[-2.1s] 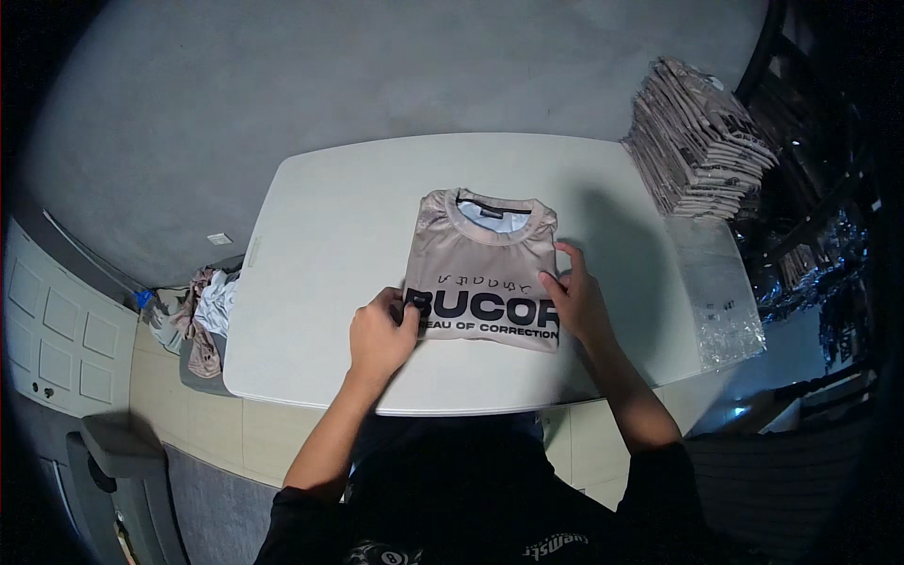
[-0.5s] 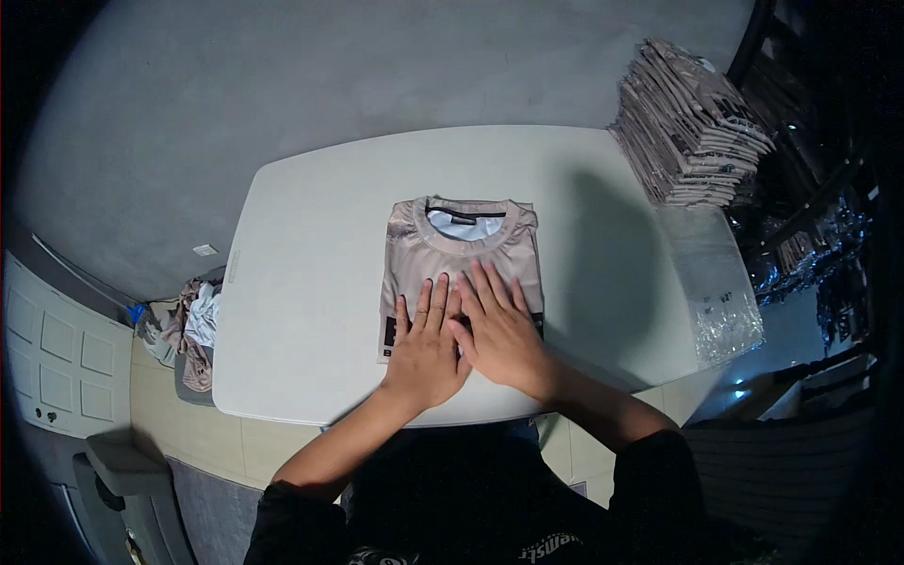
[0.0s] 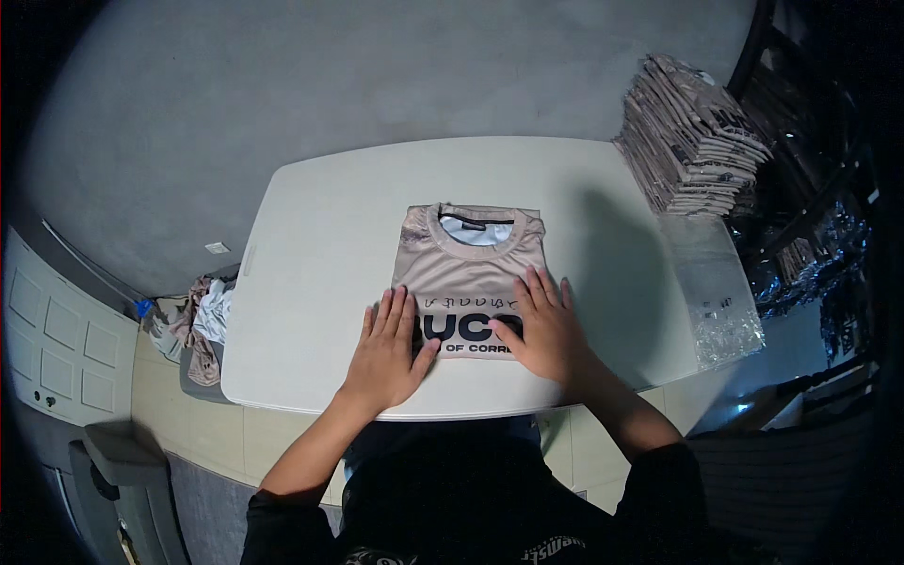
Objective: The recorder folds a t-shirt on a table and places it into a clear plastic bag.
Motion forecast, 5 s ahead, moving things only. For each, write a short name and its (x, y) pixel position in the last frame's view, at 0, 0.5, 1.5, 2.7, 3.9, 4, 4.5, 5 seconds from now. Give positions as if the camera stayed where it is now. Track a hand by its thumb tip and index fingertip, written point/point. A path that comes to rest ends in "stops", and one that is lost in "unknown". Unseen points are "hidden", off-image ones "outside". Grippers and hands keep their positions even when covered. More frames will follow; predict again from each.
folded beige BUCOR t-shirt: (469, 284) (469, 284) (383, 263) (397, 253) (384, 252) stops
left hand: (436, 344)/(410, 291) (425, 264)/(395, 229) (297, 255)/(294, 262) (348, 251)/(322, 225) (634, 261)/(624, 286) (634, 262)/(626, 284) (643, 272)/(635, 279) (650, 284)/(640, 286)
right hand: (492, 323)/(516, 274) (508, 271)/(534, 230) (349, 191)/(340, 181) (391, 266)/(413, 217) (668, 270)/(678, 264) (666, 271)/(672, 266) (671, 272)/(676, 272) (695, 274)/(696, 274)

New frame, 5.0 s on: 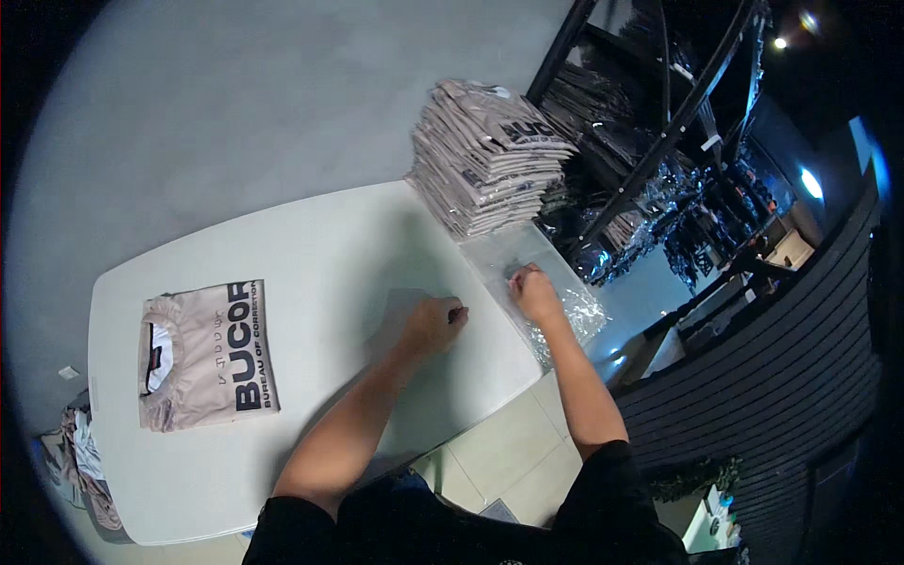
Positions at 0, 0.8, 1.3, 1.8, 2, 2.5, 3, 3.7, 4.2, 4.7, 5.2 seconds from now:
clear plastic bag: (537, 282) (527, 285) (528, 288) (537, 289) (536, 289) (524, 289) (538, 284) (283, 298) (192, 316) (128, 273) (106, 279)
left hand: (463, 310)/(455, 315) (458, 306)/(451, 314) (458, 308)/(451, 315) (458, 311)/(451, 314) (454, 311)/(447, 313) (459, 310)/(451, 315) (461, 282)/(426, 244) (236, 286)/(242, 260) (185, 277)/(187, 266) (145, 262)/(140, 247) (124, 237)/(121, 223)
right hand: (510, 282)/(512, 281) (506, 310)/(516, 291) (514, 318)/(522, 298) (546, 321)/(540, 318) (553, 298)/(550, 295) (559, 308)/(564, 304) (635, 254)/(628, 255) (333, 206)/(339, 177) (219, 217)/(220, 177) (164, 295)/(149, 266) (155, 285)/(135, 247)

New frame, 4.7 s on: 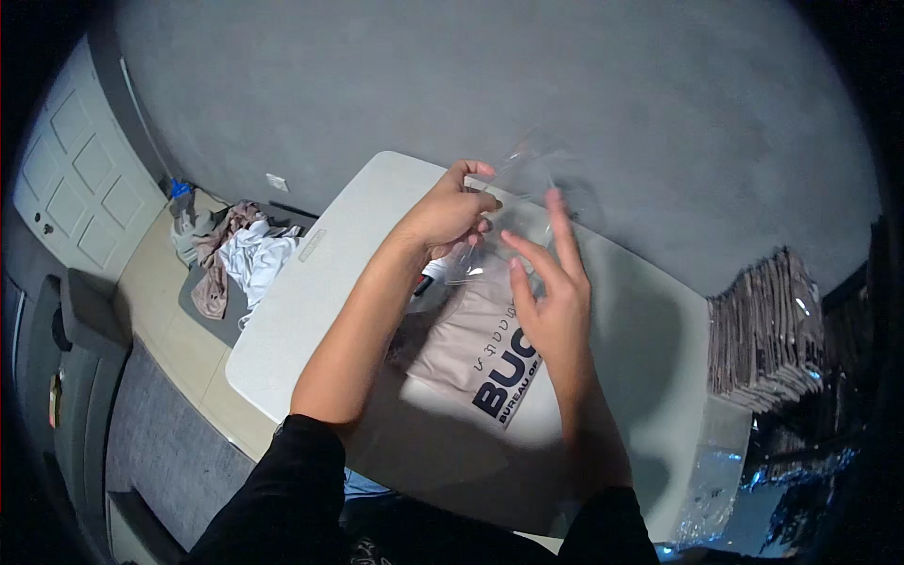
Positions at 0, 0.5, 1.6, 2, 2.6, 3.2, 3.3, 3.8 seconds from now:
clear plastic bag: (506, 226) (516, 229) (516, 299) (513, 294) (518, 274) (521, 248) (505, 240) (528, 282)
left hand: (496, 206)/(491, 183) (515, 181)/(504, 155) (572, 231)/(579, 214) (549, 202)/(542, 201) (506, 163)/(505, 175) (496, 148)/(475, 160) (469, 129)/(446, 149) (451, 148)/(431, 185)
right hand: (510, 266)/(517, 229) (528, 265)/(545, 220) (594, 247)/(567, 239) (582, 239)/(573, 245) (596, 240)/(582, 248) (568, 268)/(581, 254) (561, 289)/(573, 275) (638, 292)/(640, 294)

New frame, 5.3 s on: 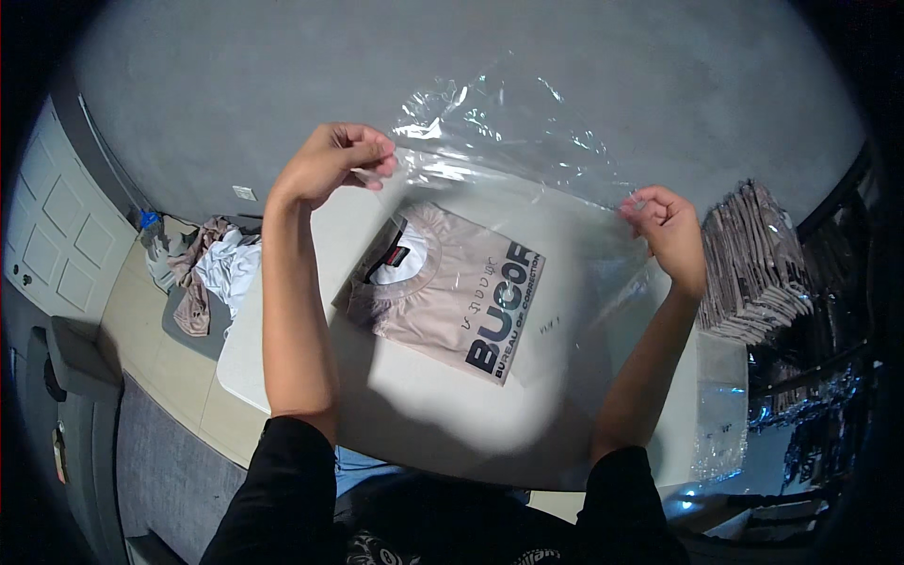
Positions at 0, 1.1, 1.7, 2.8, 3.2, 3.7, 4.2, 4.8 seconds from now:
clear plastic bag: (508, 212) (555, 189) (602, 275) (599, 337) (622, 324) (604, 322) (614, 325) (621, 323)
left hand: (391, 149)/(391, 158) (411, 154)/(410, 161) (584, 246)/(582, 229) (536, 278)/(541, 273) (568, 329)/(580, 315) (575, 289)/(568, 270) (574, 301)/(571, 281) (553, 298)/(561, 280)
right hand: (626, 214)/(626, 214) (679, 192)/(684, 198) (602, 234)/(603, 200) (557, 296)/(562, 300) (572, 282)/(577, 291) (552, 262)/(551, 279) (557, 271)/(570, 286) (573, 267)/(583, 272)

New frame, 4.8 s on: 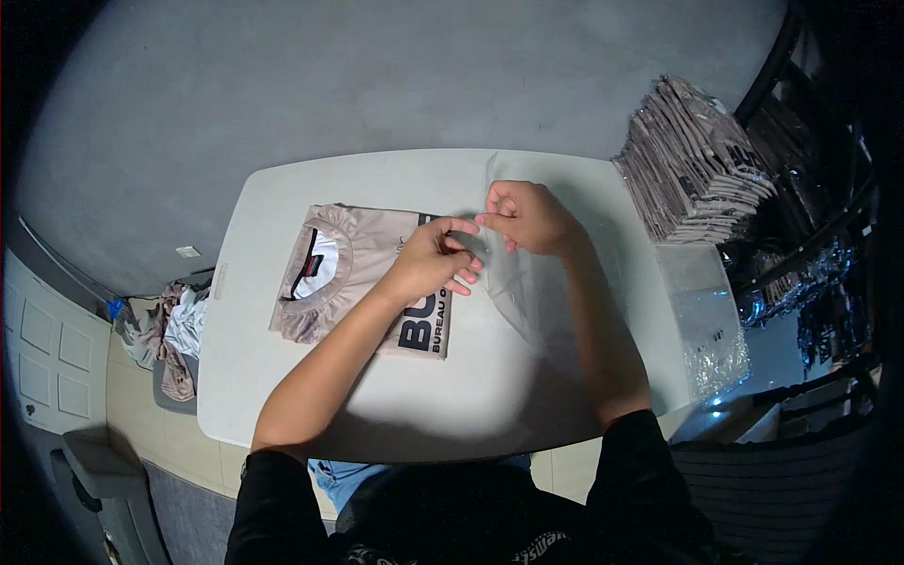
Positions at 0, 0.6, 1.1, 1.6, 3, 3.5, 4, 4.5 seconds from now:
folded beige BUCOR t-shirt: (364, 278) (364, 278) (364, 278) (364, 278) (364, 278) (364, 278) (386, 281) (373, 279)
clear plastic bag: (551, 261) (553, 276) (560, 283) (551, 276) (557, 246) (552, 249) (549, 242) (536, 241)
left hand: (470, 257)/(476, 237) (490, 279)/(497, 251) (479, 303)/(479, 288) (489, 309)/(509, 286) (564, 260)/(579, 226) (450, 269)/(461, 249) (358, 220)/(341, 193) (431, 240)/(428, 212)
right hand: (479, 220)/(492, 222) (502, 241)/(503, 231) (489, 247)/(491, 238) (439, 290)/(435, 275) (463, 238)/(462, 234) (489, 221)/(496, 209) (481, 223)/(494, 216) (459, 246)/(456, 225)

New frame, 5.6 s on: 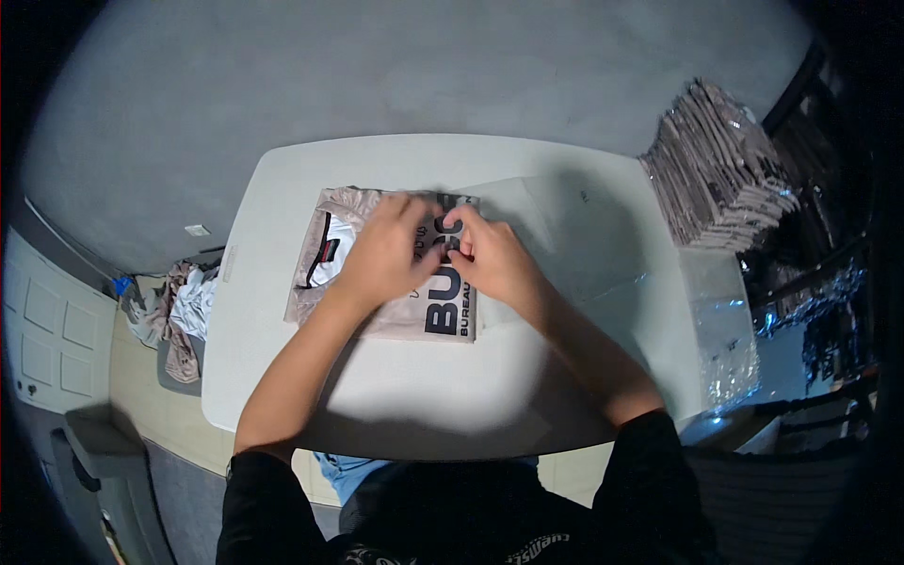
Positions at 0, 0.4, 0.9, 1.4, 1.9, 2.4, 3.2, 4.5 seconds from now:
folded beige BUCOR t-shirt: (384, 264) (387, 260) (395, 255) (393, 255) (403, 260) stops
clear plastic bag: (551, 254) (553, 251) (560, 243) (555, 238) (556, 242) (555, 237) (562, 238) (559, 244)
left hand: (436, 254)/(436, 221) (445, 330)/(453, 316) (459, 304)/(462, 290) (448, 301)/(445, 290) (468, 307)/(467, 293) (472, 296)/(473, 296) (473, 242)/(460, 240) (473, 305)/(474, 297)
right hand: (456, 257)/(453, 228) (457, 264)/(445, 224) (455, 253)/(449, 206) (458, 255)/(450, 211) (456, 261)/(446, 215) (477, 272)/(473, 229) (485, 277)/(488, 245) (485, 279)/(494, 279)

